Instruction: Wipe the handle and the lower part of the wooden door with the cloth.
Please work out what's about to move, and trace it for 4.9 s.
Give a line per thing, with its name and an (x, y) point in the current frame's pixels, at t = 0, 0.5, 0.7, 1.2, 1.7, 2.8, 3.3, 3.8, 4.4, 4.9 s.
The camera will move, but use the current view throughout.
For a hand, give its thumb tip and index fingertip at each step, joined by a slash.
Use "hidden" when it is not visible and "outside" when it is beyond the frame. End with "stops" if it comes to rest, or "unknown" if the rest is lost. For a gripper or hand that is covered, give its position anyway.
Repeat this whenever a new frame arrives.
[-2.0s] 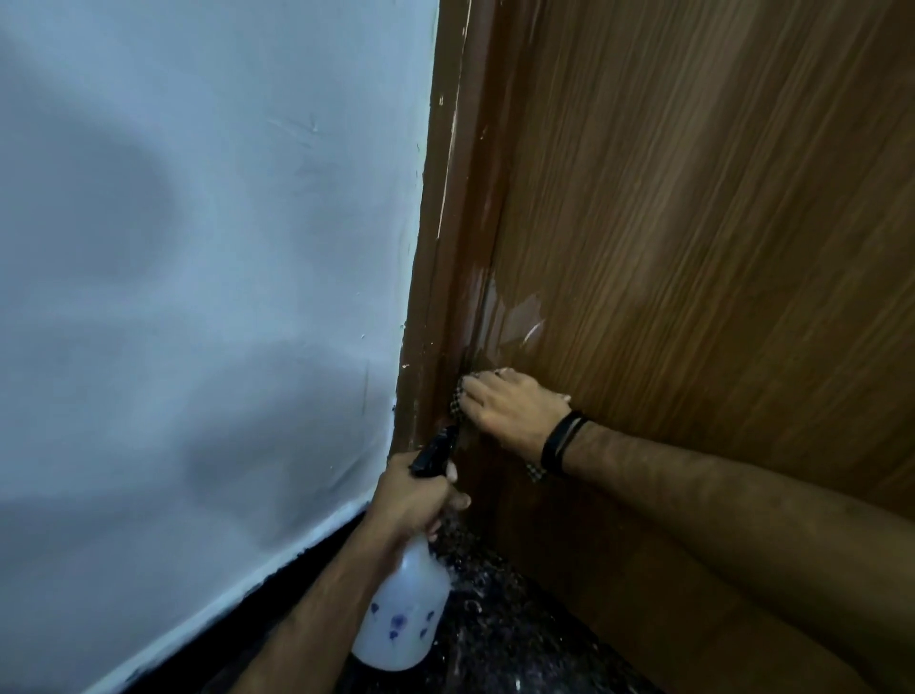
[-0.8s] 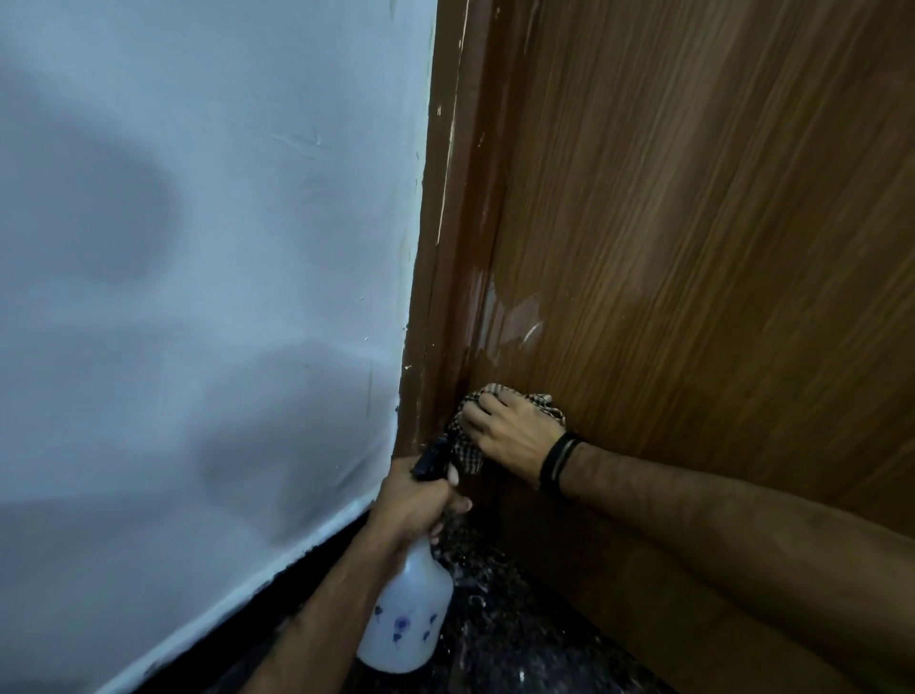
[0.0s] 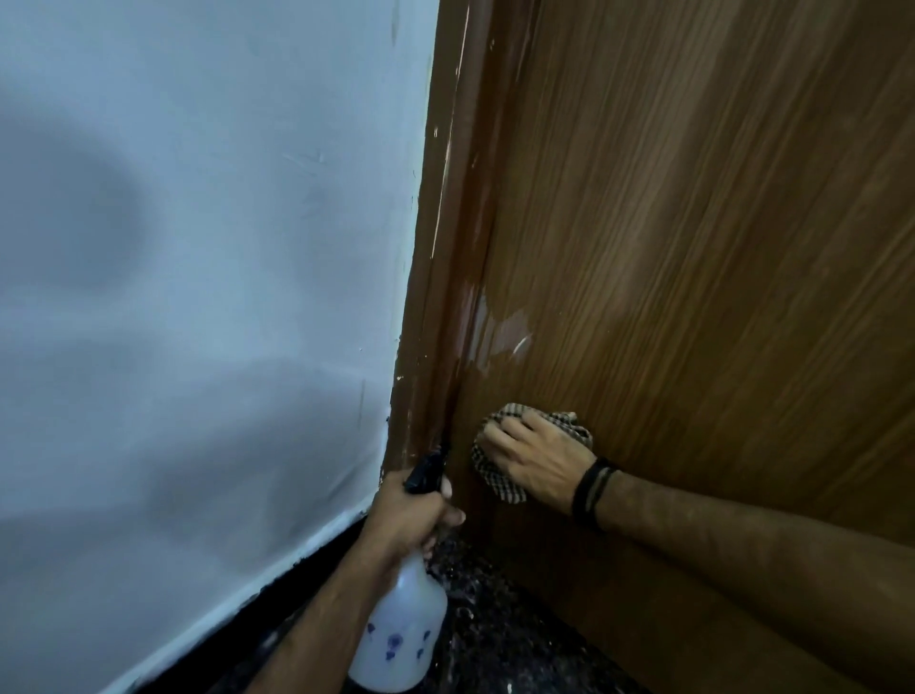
white spray bottle with black trigger: (403, 607) (456, 541) (455, 532) (432, 505) (420, 507) (413, 294) (527, 75) (638, 120) (783, 275) outside
black and white checkered cloth: (515, 444) (575, 393) (575, 347) (520, 336) (517, 352) (581, 108) outside outside outside outside
left hand: (453, 518)/(450, 496) (499, 448)/(497, 429) (502, 444)/(498, 422) (482, 417)/(477, 397) (470, 426)/(470, 403) (507, 212)/(515, 176) outside outside outside outside
right hand: (511, 459)/(487, 435) (584, 428)/(555, 376) (586, 384)/(552, 324) (526, 367)/(504, 316) (493, 413)/(483, 371) (549, 180)/(543, 88) (596, 11)/outside (786, 65)/outside outside outside

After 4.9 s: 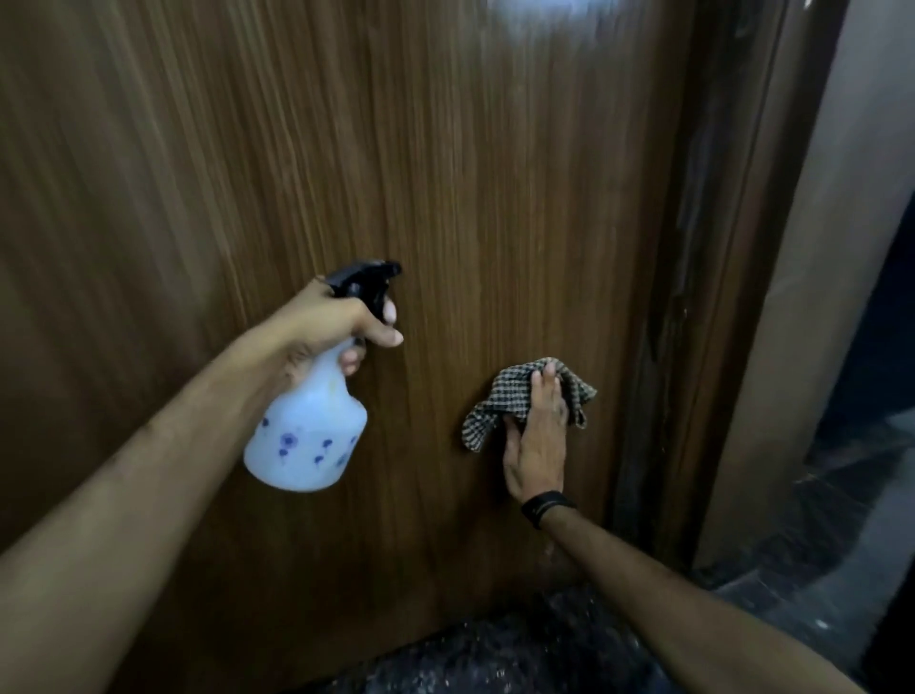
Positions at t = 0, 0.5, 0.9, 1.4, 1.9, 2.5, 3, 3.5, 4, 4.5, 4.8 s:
white spray bottle with black trigger: (313, 409) (294, 344) (293, 308) (292, 230) (236, 214) (258, 339) (274, 313) (272, 45) outside outside hidden
black and white checkered cloth: (520, 396) (429, 231) (428, 122) outside outside (384, 153) (437, 165) outside outside outside hidden
left hand: (397, 341)/(398, 317) (372, 258)/(368, 237) (365, 208)/(357, 183) (344, 90)/(319, 67) (272, 45)/(237, 32) (321, 255)/(310, 220) (329, 204)/(319, 175) outside outside unknown
right hand: (511, 414)/(540, 369) (377, 276)/(400, 199) (396, 158)/(406, 78) (398, 20)/outside (237, 30)/outside (373, 175)/(363, 115) (416, 175)/(430, 123) outside outside unknown

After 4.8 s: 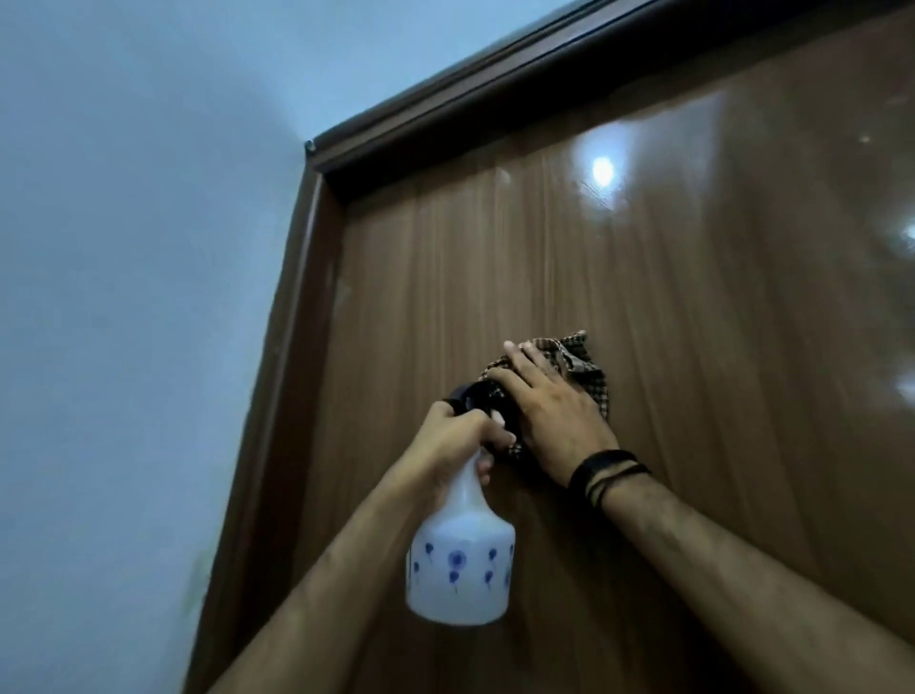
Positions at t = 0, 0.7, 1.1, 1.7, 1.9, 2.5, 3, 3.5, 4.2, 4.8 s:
white spray bottle with black trigger: (462, 535) (434, 298) (386, 305) (314, 347) (368, 310) (529, 350) outside outside outside outside
black and white checkered cloth: (555, 375) (521, 190) (470, 199) (378, 262) (464, 191) (687, 171) (622, 540) outside outside outside
left hand: (507, 444)/(501, 431) (462, 246)/(461, 236) (413, 252)/(408, 244) (344, 295)/(342, 290) (396, 258)/(391, 249) (563, 281)/(556, 267) (531, 677)/(514, 645) outside outside outside
right hand: (511, 407)/(491, 362) (508, 199)/(504, 162) (447, 207)/(449, 181) (362, 275)/(346, 252) (447, 195)/(453, 169) (662, 178)/(670, 148) (601, 547)/(592, 505) outside outside outside

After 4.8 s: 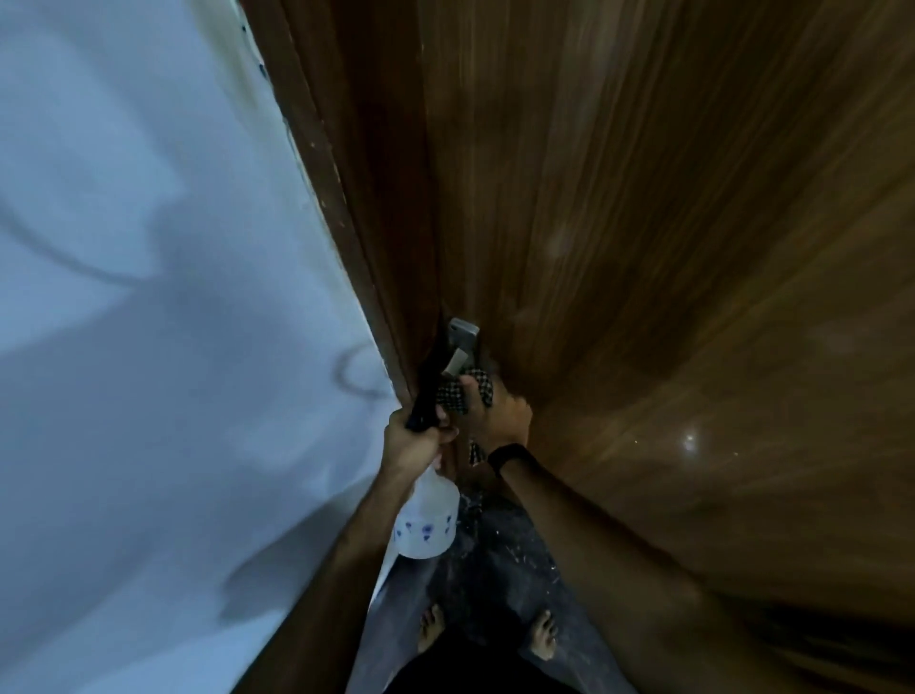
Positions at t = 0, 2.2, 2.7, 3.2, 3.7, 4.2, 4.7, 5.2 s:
white spray bottle with black trigger: (426, 501) hidden hidden (424, 460) (465, 470) (438, 505) (403, 531) (440, 487)
black and white checkered cloth: (465, 393) (507, 427) (526, 433) (543, 438) (500, 482) (475, 466) (453, 441) (477, 461)
right hand: (463, 377)/(480, 373) (489, 446)/(496, 432) unknown

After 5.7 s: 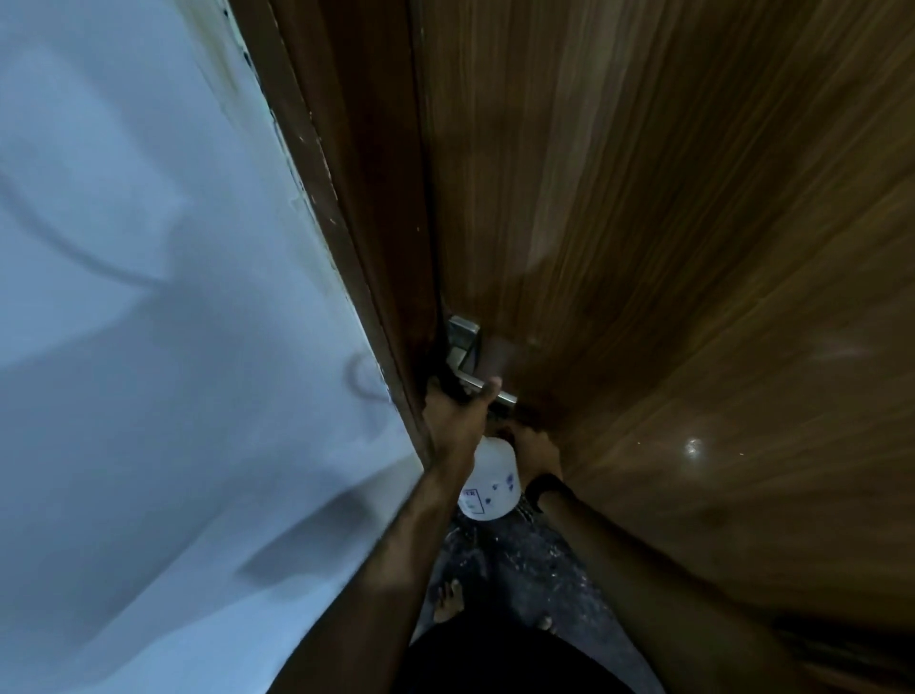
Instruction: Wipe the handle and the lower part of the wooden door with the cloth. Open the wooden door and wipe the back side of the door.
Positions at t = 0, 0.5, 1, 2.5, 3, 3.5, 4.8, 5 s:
white spray bottle with black trigger: (488, 472) (485, 409) (551, 330) (694, 175) (773, 120) (773, 112) (736, 142) (724, 154)
black and white checkered cloth: (525, 504) (535, 427) (587, 387) (682, 251) (708, 231) (687, 205) (584, 175) (572, 181)
brown wooden door with lever handle: (679, 315) (706, 295) (775, 270) outside outside outside (758, 192) (755, 199)
left hand: (499, 379)/(453, 366) (508, 345)/(477, 330) (566, 272)/(548, 269) (751, 152)/(745, 150) (848, 94)/(845, 101) (862, 87)/(844, 104) (658, 150)/(679, 180) (632, 158)/(649, 191)
right hand: (495, 441)/(493, 434) (529, 399)/(537, 397) (584, 353)/(589, 362) (689, 232)/(691, 244) (729, 217)/(723, 233) (716, 198)/(709, 211) (598, 178)/(586, 190) (584, 183)/(573, 197)

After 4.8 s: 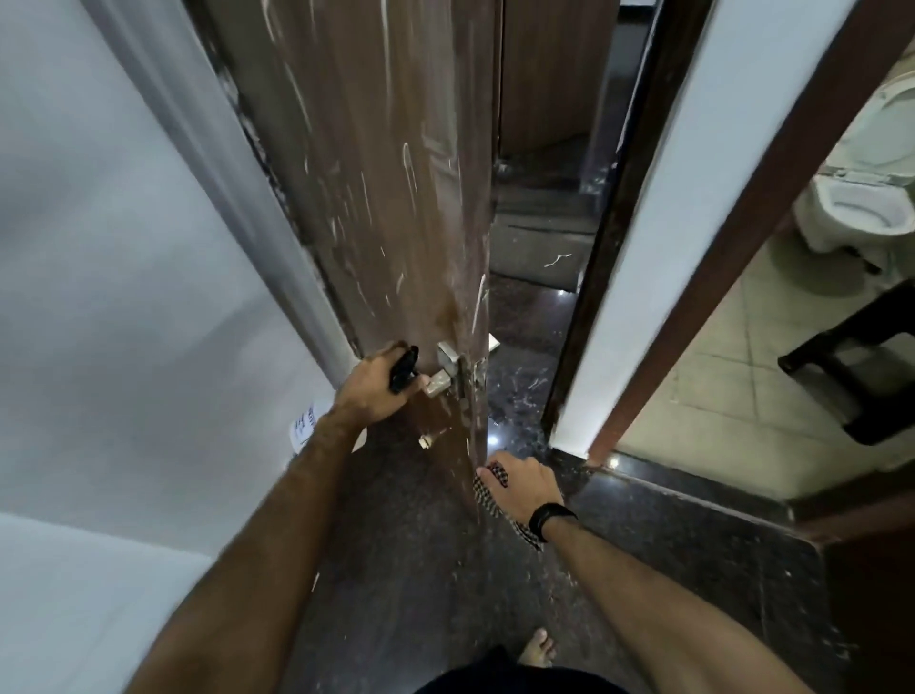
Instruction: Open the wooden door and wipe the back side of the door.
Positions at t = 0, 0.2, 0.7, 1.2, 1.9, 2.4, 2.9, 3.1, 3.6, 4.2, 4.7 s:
white spray bottle with black trigger: (315, 425) (348, 384) (427, 333) (461, 304) (481, 295) (489, 291) (484, 269) (466, 261) (408, 193) (350, 56) outside
black and white checkered cloth: (495, 501) (514, 476) (508, 365) (505, 303) (529, 281) (532, 284) (518, 263) (502, 256) (459, 156) (428, 101) outside
brown wooden door with lever handle: (393, 229) (404, 209) (457, 132) (470, 104) (480, 95) (487, 103) (458, 96) stops
left hand: (432, 379)/(411, 355) (466, 359)/(443, 347) (496, 308)/(494, 301) (520, 270)/(526, 268) (529, 254)/(527, 266) (536, 253)/(534, 264) (509, 226)/(513, 206) (491, 205)/(492, 210) (424, 128)/(432, 136) outside outside
right hand: (481, 465)/(492, 468) (502, 440)/(511, 444) (520, 326)/(520, 342) (530, 263)/(530, 278) (549, 237)/(569, 256) (552, 245)/(573, 259) (543, 218)/(546, 248) (516, 208)/(525, 233) (451, 142)/(481, 140) (418, 93)/(433, 87) outside

